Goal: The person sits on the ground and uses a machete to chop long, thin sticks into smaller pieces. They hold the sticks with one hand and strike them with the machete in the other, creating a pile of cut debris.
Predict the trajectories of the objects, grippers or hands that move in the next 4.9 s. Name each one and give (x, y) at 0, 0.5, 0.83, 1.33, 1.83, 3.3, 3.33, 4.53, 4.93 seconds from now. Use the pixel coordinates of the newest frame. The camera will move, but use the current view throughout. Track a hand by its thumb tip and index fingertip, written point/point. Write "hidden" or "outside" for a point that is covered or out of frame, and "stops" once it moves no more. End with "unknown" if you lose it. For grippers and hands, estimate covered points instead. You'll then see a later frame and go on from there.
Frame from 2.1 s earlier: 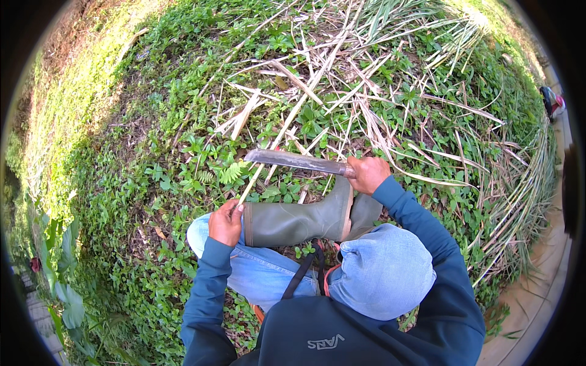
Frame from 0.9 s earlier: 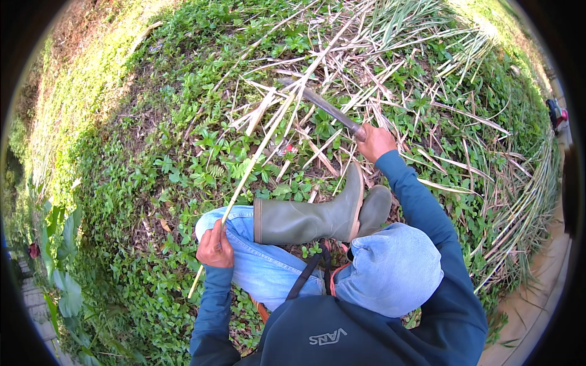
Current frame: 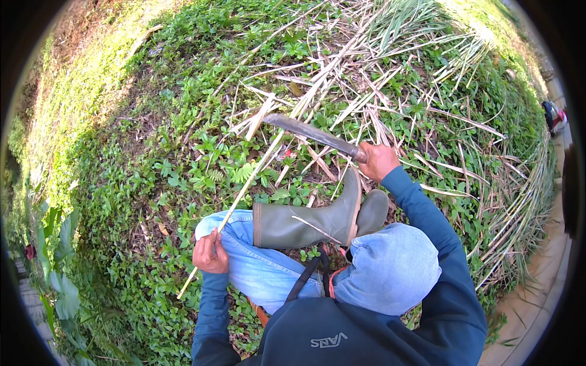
machete with wooden handle: (319, 135) (351, 109) (335, 124) (335, 122) (291, 157) (327, 111) (313, 121) (336, 118) (336, 112)
long thin cane stalk: (277, 140) (282, 146) (279, 135) (278, 134) (256, 142) (260, 149) (257, 151) (269, 155) (272, 155)
left hand: (217, 235)/(215, 229) (212, 238)/(210, 234) (224, 216)/(216, 207) (243, 184)/(240, 181) (222, 209)/(219, 200) (208, 244)/(206, 240) (207, 244)/(205, 240) (203, 236)/(207, 248) (205, 241)/(209, 254)
right hand: (362, 157)/(366, 149) (369, 148)/(374, 143) (357, 156)/(361, 151) (356, 154)/(360, 148) (341, 170)/(346, 161) (355, 143)/(358, 138) (351, 150)/(355, 144) (358, 155)/(363, 150) (355, 156)/(360, 148)

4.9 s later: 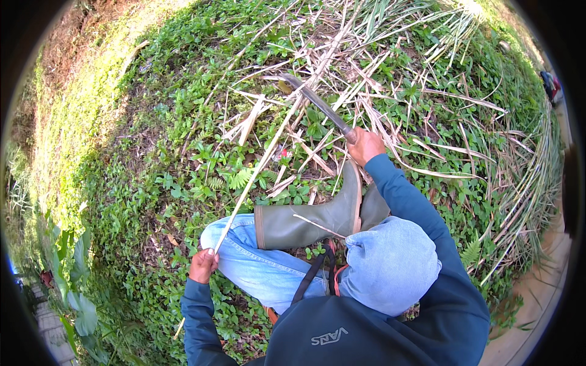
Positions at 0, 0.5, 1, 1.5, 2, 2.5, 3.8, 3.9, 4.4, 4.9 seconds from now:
machete with wooden handle: (323, 106) (300, 144) (340, 82) (305, 116) (308, 134) (327, 109) (320, 125) (306, 165) (341, 114) (365, 100)
long thin cane stalk: (265, 158) (257, 162) (253, 166) (250, 169) (249, 171) (251, 173) (265, 182) (262, 184) (267, 181) (257, 188)
left hand: (209, 249)/(215, 262) (209, 256)/(215, 268) (202, 267)/(207, 281) (199, 267)/(204, 279) (191, 261)/(194, 272) (222, 197)/(220, 193) (243, 214)/(246, 219) (241, 213)/(245, 219) (235, 226)/(238, 233) (214, 242)/(221, 249)
right hand: (348, 148)/(353, 139) (350, 151)/(353, 144) (356, 122)/(358, 116) (346, 143)/(349, 135) (354, 143)/(355, 135) (348, 140)/(353, 137) (351, 159)/(356, 153) (352, 172)/(357, 165) (365, 151)/(370, 146) (377, 142)/(382, 134)

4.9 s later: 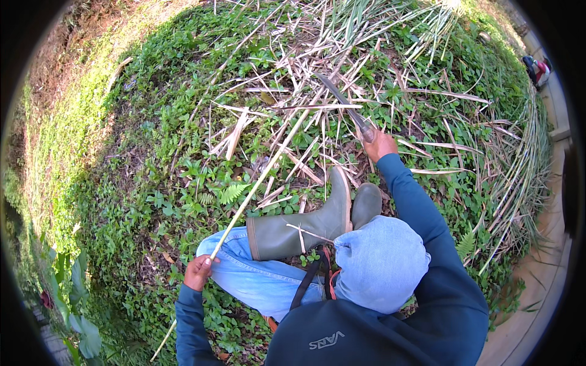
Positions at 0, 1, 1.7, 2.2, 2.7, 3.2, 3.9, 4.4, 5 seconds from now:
machete with wooden handle: (347, 105) (296, 147) (293, 160) (311, 133) (293, 185) (327, 114) (309, 136) (309, 149) (343, 107)
long thin cane stalk: (246, 201) (233, 209) (235, 218) (234, 229) (233, 234) (231, 229) (239, 212) (235, 220) (235, 218)
left hand: (209, 258)/(216, 264) (207, 258)/(213, 269) (212, 262)/(220, 273) (214, 258)/(223, 269) (214, 257)/(221, 270) (198, 266)/(199, 268) (239, 214)/(245, 223) (220, 245)/(227, 254) (210, 254)/(216, 261)
right hand: (362, 146)/(366, 138) (341, 167)/(345, 160) (338, 173)/(340, 165) (336, 174)/(339, 167) (341, 186)/(344, 176) (349, 145)/(353, 139) (338, 171)/(343, 164) (354, 163)/(355, 152) (357, 144)/(362, 139)

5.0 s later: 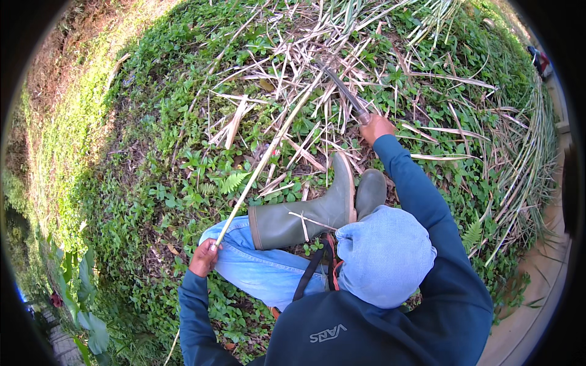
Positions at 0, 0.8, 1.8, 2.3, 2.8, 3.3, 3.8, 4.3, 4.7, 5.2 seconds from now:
machete with wooden handle: (345, 91) (331, 96) (312, 124) (314, 127) (310, 130) (308, 121) (291, 161) (324, 99) (317, 107) (306, 110)
long thin cane stalk: (237, 207) (234, 211) (237, 215) (235, 214) (228, 215) (223, 217) (226, 218) (224, 215) (221, 215) (212, 216)
left hand: (213, 244)/(219, 251) (209, 255)/(218, 265) (215, 250)/(222, 256) (213, 249)/(217, 253) (207, 258)/(209, 254) (206, 253)/(202, 250) (202, 262)/(201, 260) (191, 275)/(191, 275) (187, 271)/(191, 278) (183, 276)/(191, 285)
right hand: (361, 129)/(366, 124) (350, 135)/(353, 129) (350, 150)/(353, 142) (353, 153)/(355, 144) (356, 143)/(358, 136) (339, 160)/(342, 152) (341, 160)/(342, 151) (348, 133)/(352, 127) (342, 141)/(345, 134) (339, 141)/(342, 134)

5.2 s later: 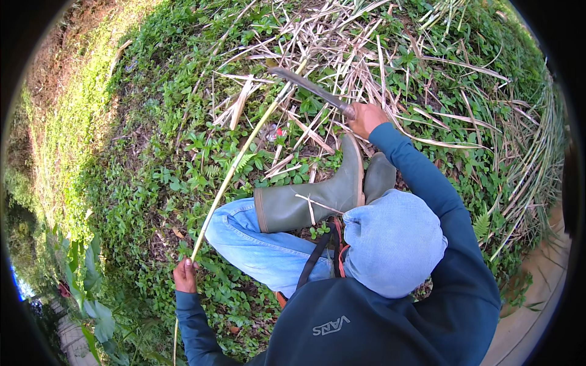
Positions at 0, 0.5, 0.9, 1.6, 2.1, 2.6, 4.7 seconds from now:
machete with wooden handle: (316, 90) (299, 117) (323, 77) (324, 74) (315, 87) (325, 75) (315, 103)
long thin cane stalk: (218, 198) (214, 196) (216, 190) (216, 190) (218, 194) (220, 194) (234, 196)
left hand: (188, 259)/(196, 268) (185, 257)/(192, 267) (188, 256)/(191, 260) (180, 260)/(183, 269) (178, 279)/(178, 285) (207, 206)/(206, 202) (218, 221)/(225, 231)
right hand: (351, 122)/(353, 115) (344, 127)/(347, 121) (346, 112)/(351, 106) (346, 113)/(348, 107) (354, 103)/(357, 100) (350, 105)/(355, 102) (353, 132)/(354, 125)

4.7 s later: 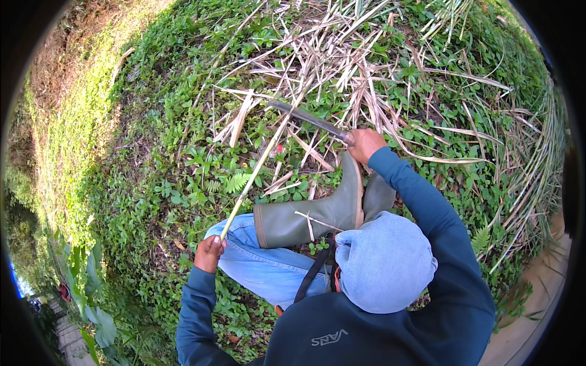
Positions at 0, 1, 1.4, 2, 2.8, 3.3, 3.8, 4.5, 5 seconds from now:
machete with wooden handle: (314, 120) (310, 127) (335, 101) (325, 112) (311, 139) (337, 111) (332, 119) (336, 121) (348, 119)
long thin cane stalk: (233, 213) (244, 215) (239, 217) (233, 217) (233, 223) (235, 225) (231, 231) (226, 234) (223, 236)
left hand: (218, 237)/(224, 247) (227, 248)/(235, 252) (220, 252)/(219, 252) (215, 260)/(211, 253) (214, 269)/(211, 261) (217, 266)/(214, 261) (211, 268)/(208, 259) (203, 267)/(201, 257) (205, 266)/(203, 256)
right hand: (352, 149)/(353, 142) (350, 146)/(351, 140) (362, 132)/(364, 128) (357, 141)/(359, 135) (353, 147)/(357, 144) (365, 142)/(367, 139) (362, 145)/(366, 140) (367, 145)/(370, 140) (371, 151)/(375, 146)

